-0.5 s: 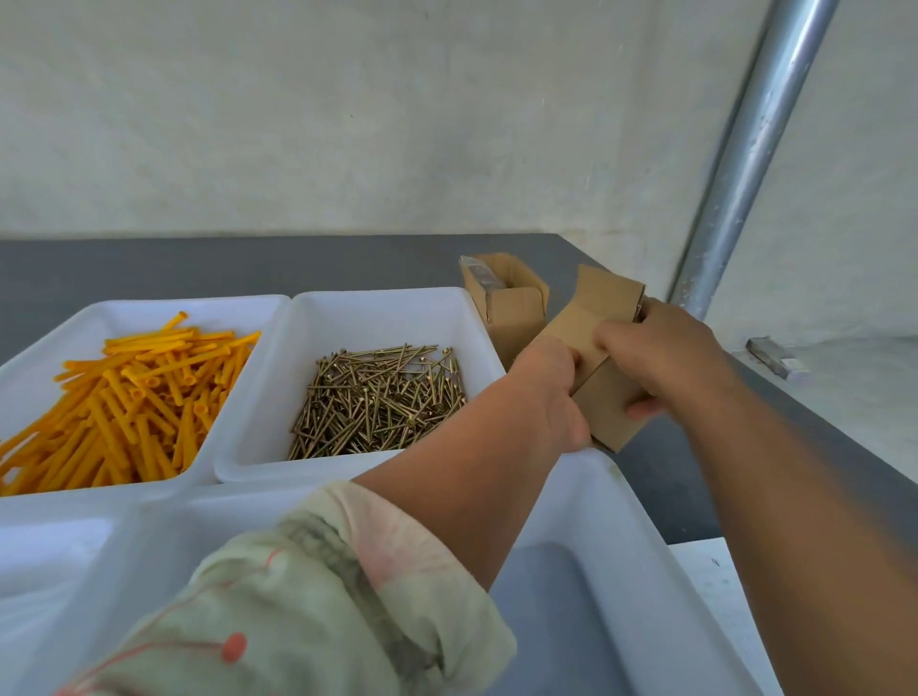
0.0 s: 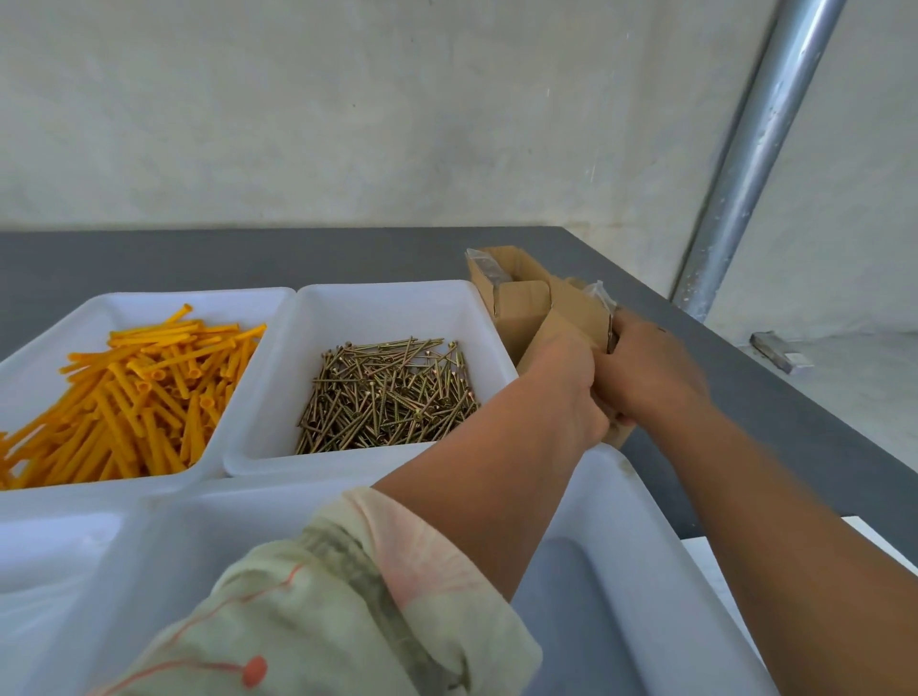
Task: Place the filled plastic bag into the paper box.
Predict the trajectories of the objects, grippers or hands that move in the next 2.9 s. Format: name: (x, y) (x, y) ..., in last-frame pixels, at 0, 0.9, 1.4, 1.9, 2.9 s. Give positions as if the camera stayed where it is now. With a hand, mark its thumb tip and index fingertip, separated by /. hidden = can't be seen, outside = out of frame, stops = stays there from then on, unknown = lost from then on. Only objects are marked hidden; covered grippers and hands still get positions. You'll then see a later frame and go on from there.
small brown cardboard box with bagged parts: (581, 344) (551, 350) (539, 357) (546, 359) (550, 358)
left hand: (578, 350)/(595, 352) (474, 416)/(467, 432) (435, 481)/(420, 422) (421, 488)/(419, 414) (420, 488)/(411, 420)
right hand: (579, 343)/(589, 338) (528, 373)/(546, 355) (520, 379)/(520, 358) (565, 352)/(554, 317) (581, 330)/(598, 357)

